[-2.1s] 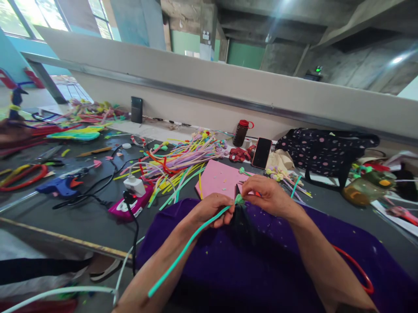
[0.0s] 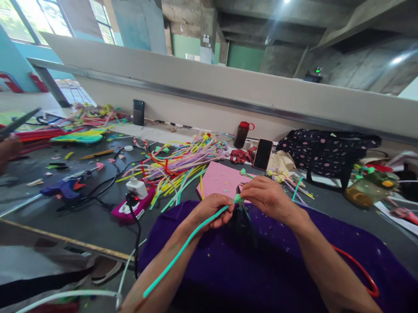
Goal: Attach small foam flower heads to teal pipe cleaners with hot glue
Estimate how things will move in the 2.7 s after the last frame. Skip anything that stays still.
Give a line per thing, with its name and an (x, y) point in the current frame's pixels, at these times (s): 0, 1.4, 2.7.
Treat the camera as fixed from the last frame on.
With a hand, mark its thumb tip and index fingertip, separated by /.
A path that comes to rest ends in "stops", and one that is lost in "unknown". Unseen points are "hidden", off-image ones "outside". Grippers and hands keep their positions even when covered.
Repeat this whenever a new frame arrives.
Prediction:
teal pipe cleaner with mint foam flower head: (190, 238) (233, 231) (234, 229)
left hand: (232, 201)/(232, 212) (235, 197)/(233, 204) (222, 188)/(223, 190)
right hand: (248, 198)/(241, 199) (238, 193)/(238, 195) (226, 201)/(219, 213)

